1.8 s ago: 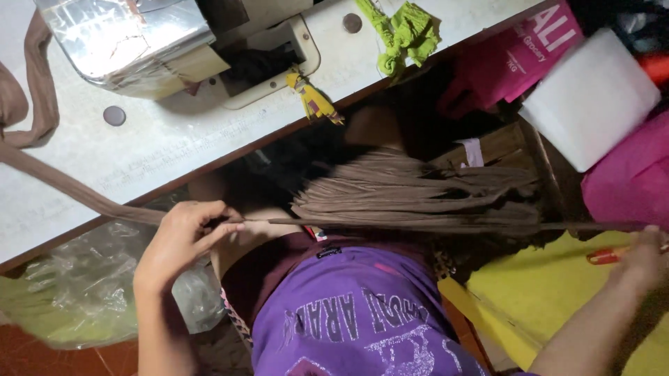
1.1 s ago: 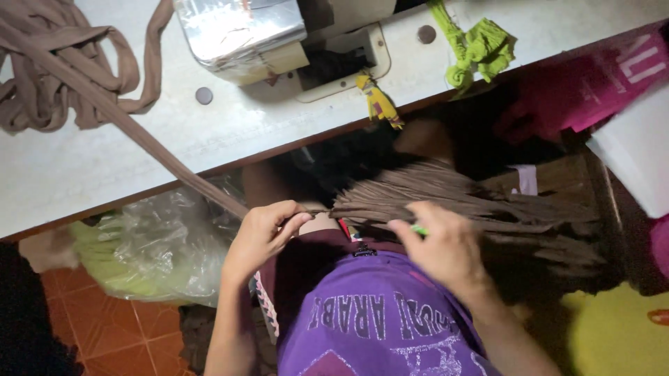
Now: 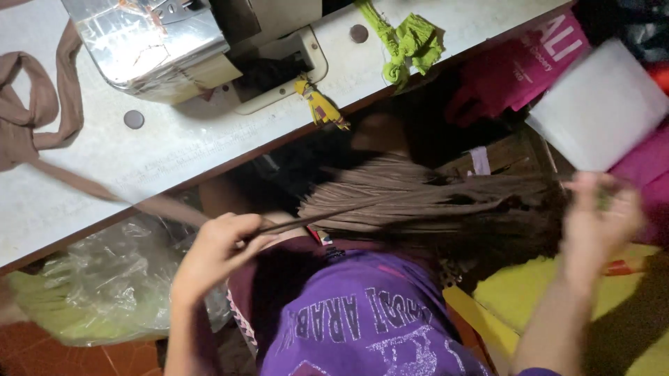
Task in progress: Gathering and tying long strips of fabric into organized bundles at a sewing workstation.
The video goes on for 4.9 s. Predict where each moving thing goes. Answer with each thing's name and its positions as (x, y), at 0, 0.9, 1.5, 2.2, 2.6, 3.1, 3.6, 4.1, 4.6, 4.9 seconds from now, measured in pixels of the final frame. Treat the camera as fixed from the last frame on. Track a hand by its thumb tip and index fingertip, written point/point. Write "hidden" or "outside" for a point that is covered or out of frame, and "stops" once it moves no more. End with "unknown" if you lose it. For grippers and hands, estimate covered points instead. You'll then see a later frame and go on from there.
long brown fabric strip: (167, 209) (117, 197) (110, 193) (140, 210) (122, 218) (94, 206) (88, 203) (185, 189) (136, 188) (137, 186)
green-handled thread snips: (603, 201) (439, 192) (327, 223) hidden hidden (363, 220) (314, 222) (430, 207) (389, 215) (367, 219)
left hand: (276, 240)/(269, 243) (264, 229)/(263, 232) (267, 235)/(263, 239) (245, 227)/(246, 225) (252, 222)/(254, 223) (259, 224)/(266, 215) (262, 230)/(263, 223) (336, 242)/(337, 218) (241, 221)/(242, 224) (256, 221)/(263, 214)
right hand: (580, 176)/(598, 177) (422, 191)/(433, 180) (310, 226)/(326, 221) (645, 215)/(632, 224) (575, 232)/(578, 242) (347, 215)/(356, 200) (299, 228)/(314, 220) (406, 200)/(405, 205) (641, 231)/(637, 233) (591, 219)/(606, 231)

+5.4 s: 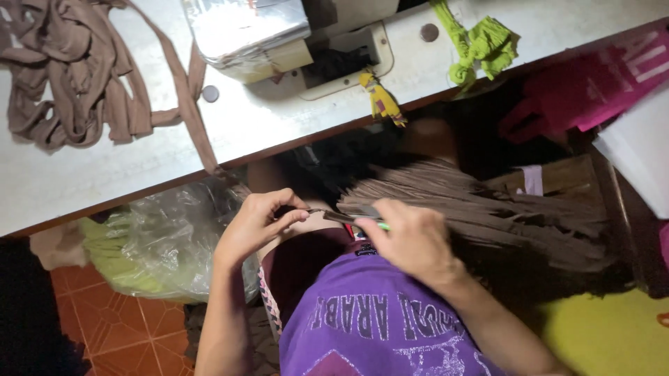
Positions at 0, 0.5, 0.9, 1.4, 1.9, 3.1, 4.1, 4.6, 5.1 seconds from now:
long brown fabric strip: (205, 155) (209, 160) (212, 159) (250, 152) (173, 194) (163, 170) (193, 177) (195, 182) (193, 183)
green-handled thread snips: (376, 223) (357, 220) (361, 220) (435, 221) hidden (341, 210) (572, 263) (658, 283) (358, 230)
left hand: (307, 213)/(306, 212) (314, 221)/(312, 220) (315, 224)/(315, 222) (361, 245)/(366, 202) (275, 210)/(283, 205) (288, 219)/(287, 228) (297, 208)/(296, 206) (313, 220)/(312, 220) (316, 221)/(313, 220)
right hand: (363, 224)/(373, 210) (340, 222)/(360, 221) (344, 219)/(361, 214) (411, 220)/(411, 220) outside (331, 217)/(352, 216) outside (642, 260)/outside (346, 233)/(360, 223)

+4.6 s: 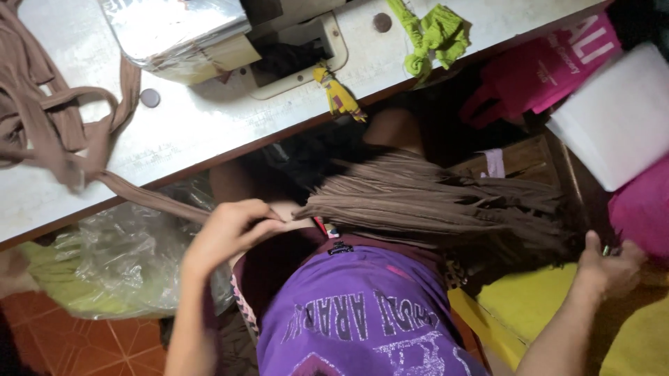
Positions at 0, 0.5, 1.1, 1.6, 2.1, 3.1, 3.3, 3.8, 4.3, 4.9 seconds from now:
long brown fabric strip: (141, 196) (137, 199) (154, 197) (167, 180) (107, 236) (75, 228) (81, 223) (147, 188) (144, 134) (139, 131)
green-handled thread snips: (610, 251) (327, 231) (346, 235) hidden hidden (307, 219) (327, 210) hidden hidden (343, 233)
left hand: (280, 225)/(278, 225) (282, 226)/(279, 226) (309, 221)/(311, 228) (316, 242)/(316, 233) (252, 205)/(254, 209) (262, 223)/(263, 227) (266, 225)/(267, 230) (281, 230)/(283, 229) (258, 220)/(259, 225) (282, 229)/(280, 234)
right hand: (596, 231)/(621, 240) (315, 236)/(328, 223) (307, 251)/(316, 205) (599, 172)/(583, 180) (655, 250)/(643, 262) (296, 225)/(318, 222) (309, 214)/(327, 210) (507, 179)/(502, 206) unknown

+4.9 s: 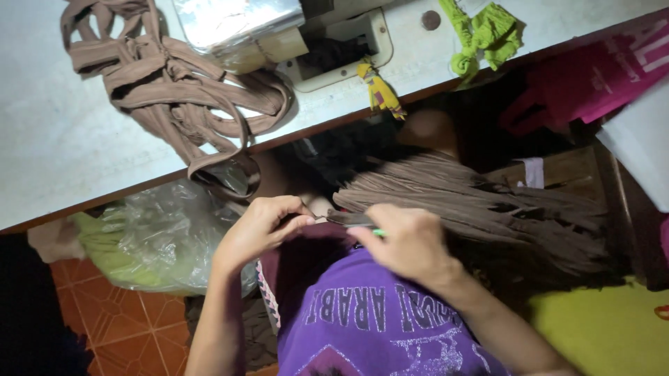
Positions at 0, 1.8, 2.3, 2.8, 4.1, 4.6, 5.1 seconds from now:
long brown fabric strip: (188, 115) (196, 113) (203, 111) (183, 106) (183, 113) (184, 101) (187, 109)
green-handled thread snips: (371, 230) (474, 254) (554, 234) hidden (371, 221) (563, 249) (514, 240)
left hand: (312, 220)/(309, 224) (408, 237)/(410, 197) (388, 240)/(381, 223) (272, 205)/(270, 200) (320, 223)/(319, 224) (341, 235)/(320, 222) (292, 213)/(282, 216)
right hand: (356, 227)/(371, 218) (426, 249)/(435, 231) (561, 224)/(548, 220) outside (346, 228)/(356, 206) (610, 217)/(613, 212) unknown

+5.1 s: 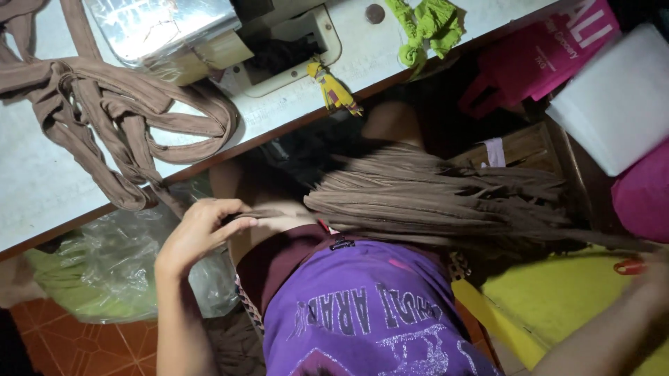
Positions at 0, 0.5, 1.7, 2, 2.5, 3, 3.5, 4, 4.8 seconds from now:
long brown fabric strip: (125, 125) (116, 124) (120, 107) (118, 106) (111, 102) (105, 102) (150, 153) (153, 124) (134, 132)
green-handled thread snips: (479, 221) (431, 219) hidden hidden (432, 211) (303, 223) (423, 210) hidden hidden
left hand: (257, 222)/(247, 227) (265, 224)/(260, 229) (256, 232)/(233, 234) (263, 228)/(261, 230) (275, 223)/(271, 225) (277, 234)/(274, 235) (322, 232)/(317, 234) (250, 222)/(256, 217) (242, 229)/(254, 227)

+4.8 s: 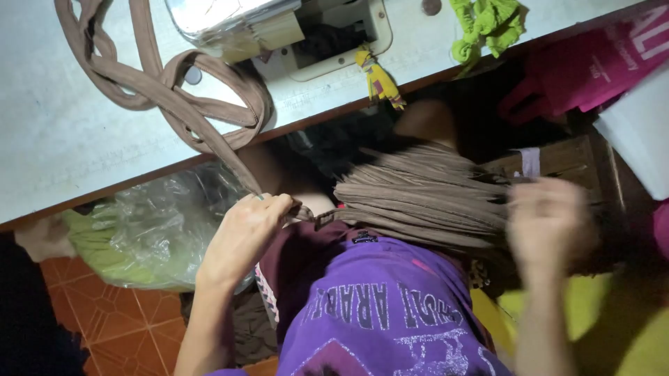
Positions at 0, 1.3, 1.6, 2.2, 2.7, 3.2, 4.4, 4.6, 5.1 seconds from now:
long brown fabric strip: (183, 110) (180, 113) (183, 127) (195, 147) (192, 124) (196, 129) (212, 128) (211, 133) (216, 148)
green-handled thread snips: hidden hidden hidden hidden hidden (330, 209) hidden hidden (446, 218)
left hand: (273, 215)/(285, 215) (256, 226)/(256, 215) (291, 223)/(301, 212) (243, 185)/(243, 165) (277, 189)/(290, 181) (288, 209)/(281, 208) (283, 213)/(271, 206) (276, 199)/(259, 208) (280, 233)/(267, 243)

